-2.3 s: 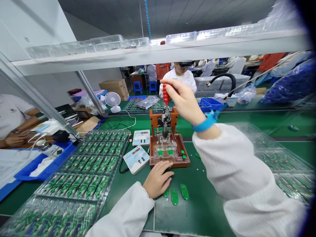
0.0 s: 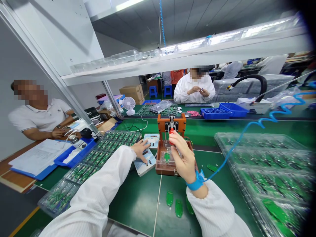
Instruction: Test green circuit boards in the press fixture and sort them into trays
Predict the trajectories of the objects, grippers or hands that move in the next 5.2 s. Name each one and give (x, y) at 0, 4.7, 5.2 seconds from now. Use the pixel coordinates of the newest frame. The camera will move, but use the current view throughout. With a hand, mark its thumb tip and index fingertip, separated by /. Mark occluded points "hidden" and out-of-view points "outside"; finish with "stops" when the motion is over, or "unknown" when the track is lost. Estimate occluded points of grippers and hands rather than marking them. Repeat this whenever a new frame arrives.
red-handled press lever: (172, 136) (172, 137) (169, 109)
right hand: (173, 147)/(168, 139) (173, 147)/(168, 139) (174, 105)/(166, 101)

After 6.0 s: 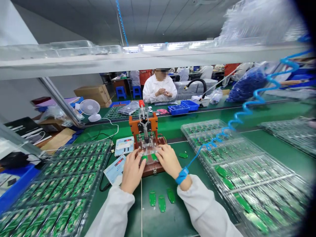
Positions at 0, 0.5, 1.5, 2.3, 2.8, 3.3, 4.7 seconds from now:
green oval circuit board: (145, 158) (150, 173) hidden hidden hidden hidden hidden
green oval circuit board: (154, 157) (158, 173) (209, 154) hidden hidden hidden hidden
green oval circuit board: (153, 198) (153, 198) (153, 198) (153, 198) (153, 198) (153, 196) (143, 159)
green oval circuit board: (171, 196) (171, 196) (171, 196) (171, 196) (171, 196) (168, 184) (152, 157)
left hand: (143, 159)/(143, 154) (148, 174)/(142, 169) (156, 187)/(159, 184) (158, 187)/(161, 186) (151, 203)/(152, 198) (151, 201)/(153, 196) (158, 188)/(162, 179)
right hand: (157, 153)/(153, 150) (159, 169)/(157, 167) (205, 149)/(207, 150) (224, 171)/(219, 171) (174, 203)/(170, 196) (169, 191)/(166, 185) (144, 99)/(144, 100)

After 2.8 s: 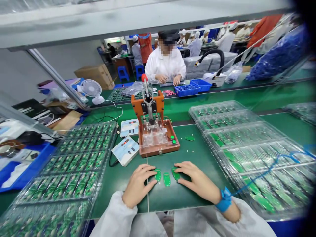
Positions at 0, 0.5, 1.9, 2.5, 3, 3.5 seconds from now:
red-handled press lever: (144, 78) (144, 78) (144, 79) (143, 109) (149, 117) (151, 121)
green oval circuit board: (158, 175) (158, 173) (148, 141) stops
green oval circuit board: (176, 174) (173, 164) (158, 139) stops
left hand: (156, 179)/(158, 175) (157, 178)/(158, 174) (163, 167)/(167, 159) (162, 166)/(167, 161) (164, 167)/(169, 162) (136, 146)/(134, 135)
right hand: (178, 180)/(174, 174) (174, 170)/(171, 165) (148, 72)/(147, 75) (151, 118)/(136, 100) (155, 130)/(146, 120) (155, 130)/(146, 119)

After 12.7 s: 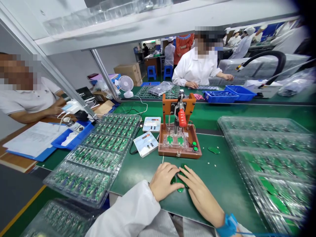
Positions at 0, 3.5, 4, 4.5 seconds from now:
green oval circuit board: (180, 140) (264, 156) (241, 139) hidden
bunch of green circuit boards: (174, 180) (179, 173) stops
right hand: (191, 186)/(176, 175) (269, 149)/(268, 148) (239, 131)/(240, 131) (251, 131)/(248, 129)

